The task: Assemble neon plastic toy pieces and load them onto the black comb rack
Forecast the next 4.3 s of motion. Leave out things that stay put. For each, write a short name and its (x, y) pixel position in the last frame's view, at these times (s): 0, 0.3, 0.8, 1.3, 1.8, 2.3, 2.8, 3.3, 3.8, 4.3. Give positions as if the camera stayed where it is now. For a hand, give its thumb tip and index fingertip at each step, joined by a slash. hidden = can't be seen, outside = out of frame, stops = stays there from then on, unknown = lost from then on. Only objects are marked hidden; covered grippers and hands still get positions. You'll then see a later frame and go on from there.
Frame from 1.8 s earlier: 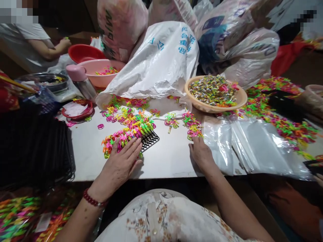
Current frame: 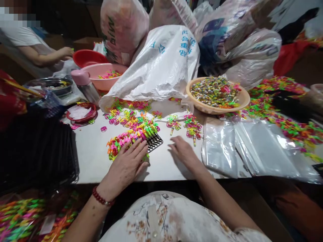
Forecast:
pink and yellow plastic toy: (193, 133) (189, 135) (162, 145) (149, 149) (151, 152) hidden hidden hidden hidden hidden
yellow and green plastic toy: hidden hidden hidden hidden hidden hidden (176, 136) (162, 142) (152, 150) (161, 147)
left hand: (146, 161)/(149, 148) (147, 163)/(148, 149) (146, 163)/(148, 145) (146, 165)/(146, 142) (151, 160)/(153, 143) (149, 161)/(153, 145) (145, 161)/(148, 152) (142, 159)/(146, 143) stops
right hand: (169, 145)/(168, 142) (191, 140)/(191, 140) (158, 147)/(160, 147) (149, 152)/(144, 150) (147, 152)/(145, 152) (179, 138)/(176, 136) (180, 142)/(178, 143) (156, 150)/(156, 148) (147, 154)/(144, 151) (152, 152)/(153, 149)

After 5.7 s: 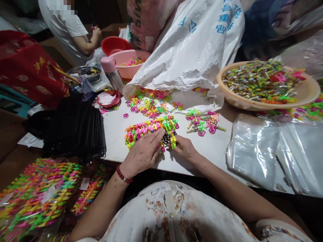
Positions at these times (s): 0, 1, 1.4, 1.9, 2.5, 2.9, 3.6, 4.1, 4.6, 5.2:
yellow and green plastic toy: (172, 139) (170, 140) (170, 142) (169, 144) (166, 142) (164, 143) hidden hidden hidden hidden
green and magenta plastic toy: hidden hidden hidden hidden hidden hidden (195, 123) (191, 132) (181, 136) (172, 138)
left hand: (159, 148)/(166, 131) (159, 145)/(167, 131) (163, 138)/(168, 135) (161, 137)/(166, 138) (160, 134)/(165, 135) (162, 136)/(169, 131) (167, 150)/(174, 136) (166, 149)/(170, 138) (164, 147)/(168, 131) (160, 145)/(170, 131)
right hand: (170, 144)/(169, 145) (165, 143)/(164, 142) (165, 144)/(164, 143) (164, 147)/(165, 148) (164, 146)/(162, 146) (165, 146)/(161, 144) (187, 134)/(188, 132) (192, 139)/(192, 134) (175, 140)/(176, 139) (167, 142)/(167, 140)

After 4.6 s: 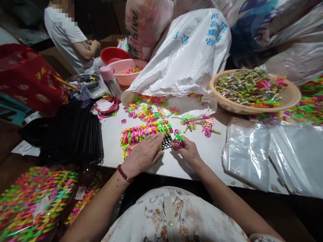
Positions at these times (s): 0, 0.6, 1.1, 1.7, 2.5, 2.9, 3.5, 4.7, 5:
green and magenta plastic toy: (178, 140) (170, 143) (166, 147) hidden hidden hidden hidden hidden hidden
green plastic toy: (189, 122) (189, 122) (189, 122) (187, 122) (170, 143) (167, 145) hidden hidden hidden
pink plastic toy: hidden hidden hidden hidden (188, 125) (188, 125) (188, 126) (172, 144) (171, 145)
left hand: (162, 151)/(165, 136) (158, 150)/(166, 135) (159, 151)/(169, 138) (163, 155)/(169, 139) (163, 153)/(167, 135) (165, 156)/(171, 138) (169, 156)/(173, 140) (169, 155)/(174, 135) (171, 156)/(174, 135)
right hand: (172, 144)/(173, 144) (164, 146)/(165, 144) (164, 148)/(160, 147) (189, 125)/(190, 123) (164, 147)/(163, 146) (165, 149)/(162, 147) (191, 130)/(192, 130) (169, 145)/(167, 146) (167, 146)/(164, 145)

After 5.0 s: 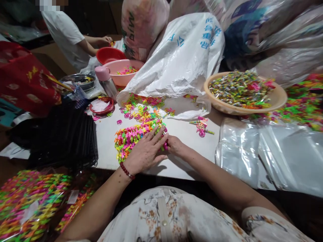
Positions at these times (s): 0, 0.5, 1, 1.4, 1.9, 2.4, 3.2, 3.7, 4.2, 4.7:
black rack loaded with neon toys: (140, 139) (139, 143) (139, 143) (139, 141) (139, 142) (139, 143) (135, 145) stops
magenta plastic toy: (202, 130) (202, 132) (186, 135) (173, 139) (166, 143) hidden hidden hidden hidden hidden
orange, pink and green plastic toy: (200, 122) (200, 122) (200, 122) (200, 122) (200, 122) (200, 122) (202, 143) (186, 146) (186, 150) (166, 152)
right hand: (162, 146)/(159, 146) (204, 132)/(201, 130) (183, 138)/(183, 139) (168, 141)/(168, 141) (167, 145)/(163, 145) (175, 134)/(174, 129) (190, 146)/(194, 145) (185, 147)/(188, 139) (170, 146)/(173, 146) (165, 149)/(162, 148)

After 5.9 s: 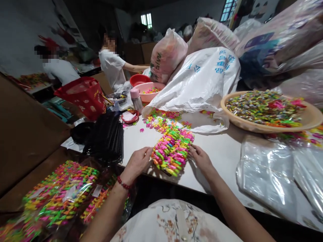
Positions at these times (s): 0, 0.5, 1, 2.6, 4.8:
black rack loaded with neon toys: (172, 151) (180, 152) stops
left hand: (151, 147)/(153, 153) (167, 143)/(168, 136) (160, 145)/(160, 142) (271, 159)/(260, 158) (217, 149)/(214, 151)

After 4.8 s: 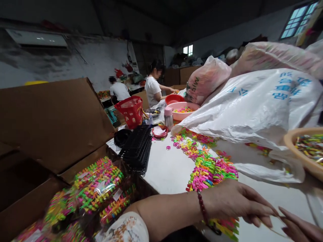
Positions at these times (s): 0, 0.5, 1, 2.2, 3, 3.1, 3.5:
thin stick: (275, 231) outside hidden hidden hidden hidden hidden

